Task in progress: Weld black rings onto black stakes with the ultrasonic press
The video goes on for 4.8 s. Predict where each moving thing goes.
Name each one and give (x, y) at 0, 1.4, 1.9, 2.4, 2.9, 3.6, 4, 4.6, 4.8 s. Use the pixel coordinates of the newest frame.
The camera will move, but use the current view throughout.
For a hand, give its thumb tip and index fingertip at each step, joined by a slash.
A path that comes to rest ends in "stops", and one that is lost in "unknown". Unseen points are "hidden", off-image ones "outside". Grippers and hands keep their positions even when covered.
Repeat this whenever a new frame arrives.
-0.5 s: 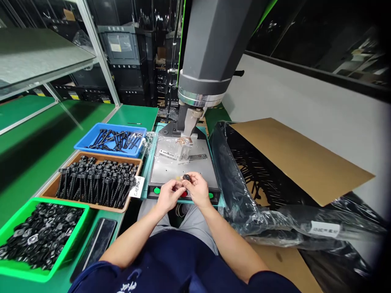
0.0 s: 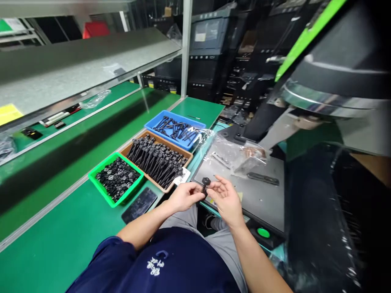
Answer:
black plastic stake: hidden hidden hidden hidden (219, 198) (222, 199) (225, 206) (249, 176) (249, 176)
black plastic ring: hidden hidden hidden (170, 165) (209, 189) (213, 190) (223, 194) (240, 185) (246, 182)

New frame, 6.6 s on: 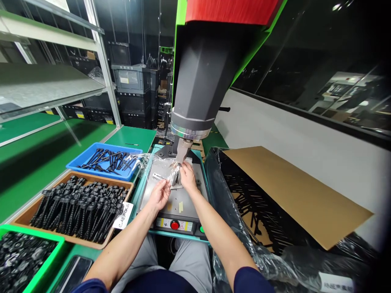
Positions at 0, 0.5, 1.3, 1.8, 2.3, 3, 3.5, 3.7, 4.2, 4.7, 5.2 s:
left hand: (167, 181)/(165, 181) (166, 182)/(164, 182) (167, 183)/(166, 182) (163, 197)/(162, 198) (145, 219)/(138, 207) (145, 218)/(138, 206) (148, 219)/(142, 208) (158, 219)/(155, 208) (163, 190)/(164, 191) (160, 187)/(159, 187) (162, 188)/(161, 188)
right hand: (181, 168)/(178, 163) (181, 166)/(179, 166) (188, 176)/(186, 173) (193, 191)/(192, 189) (204, 226)/(210, 214) (204, 229)/(211, 216) (185, 198)/(189, 189) (172, 187)/(177, 180) (161, 192)/(163, 192) (178, 174)/(179, 171) (178, 167)/(181, 168)

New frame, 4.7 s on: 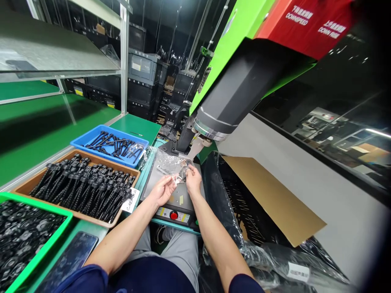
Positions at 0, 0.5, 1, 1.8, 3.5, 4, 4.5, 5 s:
black plastic stake: (185, 172) (184, 168) (190, 199) (138, 199) hidden hidden hidden hidden
black plastic ring: (188, 167) (187, 163) (202, 189) (142, 193) hidden hidden hidden hidden
black plastic ring: hidden hidden hidden hidden hidden hidden (110, 202) (189, 200)
left hand: (172, 178)/(170, 177) (173, 179)/(171, 179) (180, 208)/(178, 207) (145, 201)/(148, 199) (36, 241)/(28, 247) (37, 237)/(29, 239) (113, 209)/(108, 198) (188, 204)/(185, 198)
right hand: (187, 169)/(187, 166) (187, 162)/(189, 164) (203, 188)/(202, 188) (184, 204)/(183, 201) unknown

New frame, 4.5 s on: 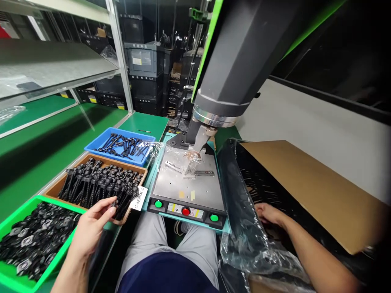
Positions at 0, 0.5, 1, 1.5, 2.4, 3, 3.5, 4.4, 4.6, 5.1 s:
black plastic stake: hidden (250, 204) (216, 217) (209, 226) (210, 229) (205, 219) (208, 167) (208, 164) (211, 172) (199, 163)
black plastic ring: (115, 203) (195, 198) (195, 204) (196, 201) (200, 202) (201, 203) (211, 158) (209, 151) (210, 160) (199, 157)
left hand: (117, 209)/(115, 198) (194, 204)/(192, 196) (194, 206)/(192, 199) (190, 203)/(190, 199) (199, 202)/(197, 197) (202, 209)/(201, 200) (216, 194)/(212, 179) (200, 173)/(203, 158) (199, 170)/(200, 154) (193, 169)/(200, 156)
right hand: (250, 195)/(256, 202) (242, 203)/(245, 203) (210, 216)/(215, 216) (205, 227)/(209, 229) (203, 226)/(208, 225) (205, 202)/(199, 205) (212, 156)/(210, 158) (212, 152)/(208, 152) (209, 160)/(208, 159) (197, 159)/(199, 155)

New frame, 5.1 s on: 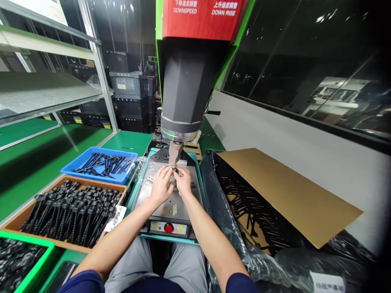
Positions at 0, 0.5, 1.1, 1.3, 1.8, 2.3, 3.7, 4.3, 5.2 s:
clear plastic film: (164, 167) (163, 167) (167, 172) (167, 173) (167, 173) (166, 173) (169, 173) (164, 178) (164, 178)
left hand: (170, 182)/(174, 169) (170, 180)/(173, 168) (172, 185)/(177, 178) (172, 188)/(176, 184) (170, 190)/(174, 190) (170, 188)/(173, 185) (171, 180)/(173, 172) (140, 220)/(139, 207) (136, 224)/(133, 210)
right hand: (173, 171)/(175, 168) (172, 166)/(173, 163) (178, 161)/(177, 164) (175, 163)/(177, 164) (174, 164)/(176, 164) (176, 165)/(177, 164) (176, 167)/(178, 165) (201, 220)/(206, 211) (198, 232)/(208, 221)

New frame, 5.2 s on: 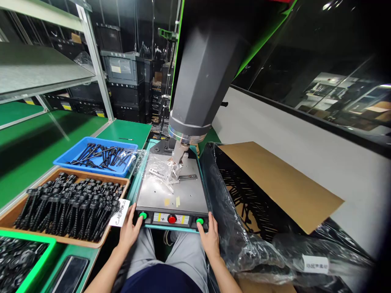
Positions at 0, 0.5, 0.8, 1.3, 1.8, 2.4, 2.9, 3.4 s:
black plastic stake: (177, 170) (177, 170) (177, 170) (177, 170) (177, 169) (181, 176) (190, 193) (155, 216)
black plastic ring: (178, 164) (178, 164) (178, 164) (178, 164) (178, 163) (184, 170) (187, 188) (157, 207)
left hand: (140, 217)/(135, 203) (139, 215)/(135, 203) (159, 222)/(158, 208) (158, 187)/(161, 188) (156, 188)/(154, 188) (157, 192)/(155, 192) (164, 215)/(164, 213) (152, 230)/(152, 234)
right hand: (200, 222)/(209, 211) (199, 206)/(201, 200) (169, 184)/(174, 176) (161, 184)/(163, 183) (177, 166)/(179, 160) (182, 171)/(183, 168) (185, 194)/(188, 186) (154, 215)/(157, 203)

